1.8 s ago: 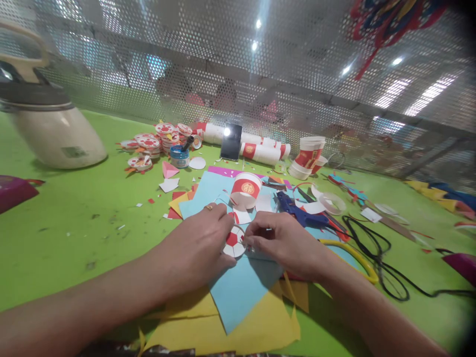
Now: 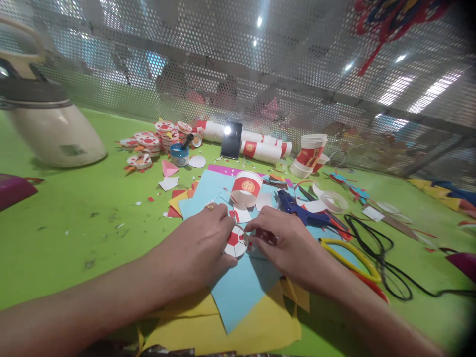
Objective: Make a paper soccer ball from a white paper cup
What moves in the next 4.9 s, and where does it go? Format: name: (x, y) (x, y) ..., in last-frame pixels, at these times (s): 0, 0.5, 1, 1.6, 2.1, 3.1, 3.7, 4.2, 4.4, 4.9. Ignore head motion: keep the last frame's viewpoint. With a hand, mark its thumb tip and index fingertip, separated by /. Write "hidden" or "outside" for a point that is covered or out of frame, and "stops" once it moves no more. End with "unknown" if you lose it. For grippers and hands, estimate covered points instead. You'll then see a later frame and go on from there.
right hand: (251, 237)/(246, 241) (254, 240)/(251, 251) (251, 242)/(250, 252) (252, 239)/(249, 249) (259, 236)/(248, 249) (253, 239)/(251, 247) (249, 243)/(254, 248) (250, 241)/(253, 247) (249, 241)/(252, 247) (256, 240)/(264, 246)

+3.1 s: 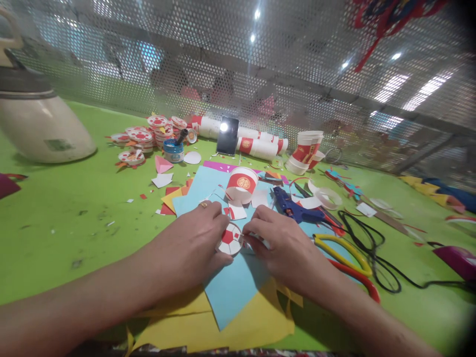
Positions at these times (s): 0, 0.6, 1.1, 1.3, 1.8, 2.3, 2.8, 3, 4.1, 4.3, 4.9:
right hand: (248, 236)/(246, 244) (244, 239)/(248, 244) (245, 238)/(247, 243) (244, 238)/(247, 244) (251, 237)/(258, 242) (244, 237)/(253, 243) (244, 238)/(252, 243) (247, 235)/(254, 241) (245, 236)/(253, 242) (245, 237)/(253, 242) (261, 212)/(267, 217)

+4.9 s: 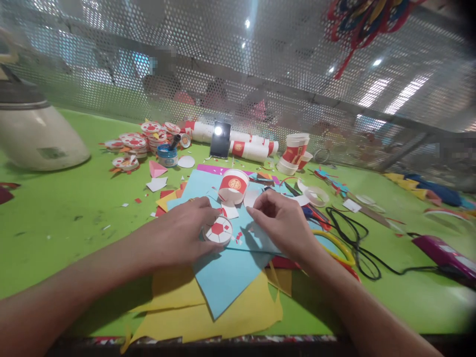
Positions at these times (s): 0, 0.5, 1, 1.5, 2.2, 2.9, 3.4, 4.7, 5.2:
left hand: (222, 242)/(213, 235) (218, 236)/(208, 230) (215, 239)/(206, 233) (214, 240)/(207, 232) (218, 243)/(213, 231) (216, 245)/(222, 220) (216, 244)/(232, 211) (212, 242)/(209, 230) (216, 246)/(216, 223)
right hand: (251, 210)/(256, 215) (247, 221)/(250, 229) (243, 236)/(240, 244) (238, 237)/(241, 248) (241, 222)/(240, 229) (240, 220)/(235, 228) (226, 229)/(219, 236) (243, 222)/(243, 231) (268, 197)/(258, 195)

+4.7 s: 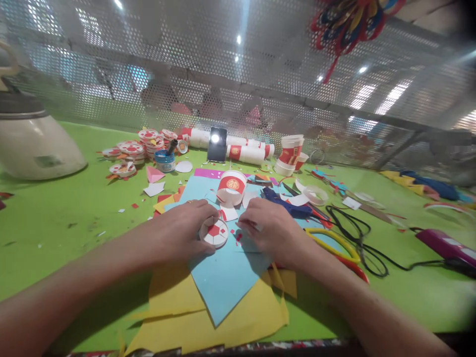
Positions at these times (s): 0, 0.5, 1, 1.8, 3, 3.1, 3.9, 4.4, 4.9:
blue hot glue gun: (286, 206) (286, 206) (286, 206) (278, 204) (285, 212) (280, 215) (265, 219) stops
left hand: (211, 245)/(208, 233) (216, 249)/(215, 226) (218, 243)/(212, 234) (215, 245)/(214, 230) (213, 249)/(228, 214) (213, 249)/(230, 212) (215, 252)/(229, 215) (216, 248)/(231, 208) (214, 251)/(229, 208)
right hand: (243, 223)/(244, 232) (267, 195)/(256, 194) (344, 203)/(327, 202) (278, 211)/(276, 201) (300, 222)/(285, 235) (294, 225)/(282, 239) (274, 228)/(274, 244) stops

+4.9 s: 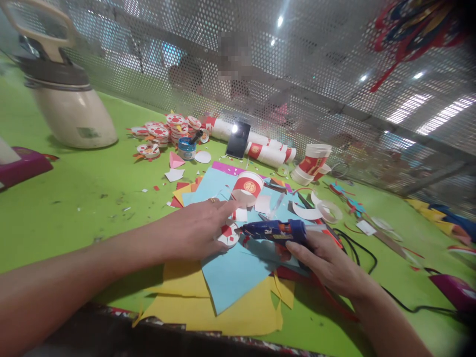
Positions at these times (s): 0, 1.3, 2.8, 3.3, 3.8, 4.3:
left hand: (223, 246)/(242, 208) (222, 246)/(243, 210) (222, 245)/(242, 217) stops

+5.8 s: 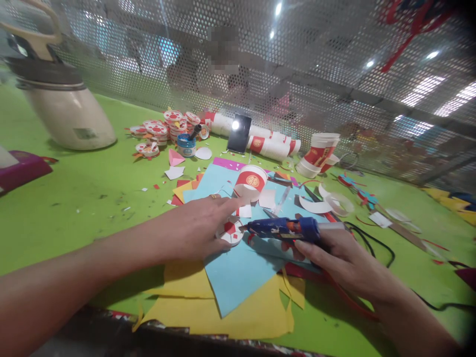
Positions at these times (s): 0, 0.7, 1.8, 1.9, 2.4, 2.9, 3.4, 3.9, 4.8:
right hand: (291, 241)/(297, 259) (291, 242)/(289, 253) (293, 237)/(294, 252) (291, 240)/(292, 252) (296, 246)/(296, 256) (289, 244)/(288, 255) (288, 244)/(292, 257) (299, 240)/(295, 252) (290, 243)/(289, 253)

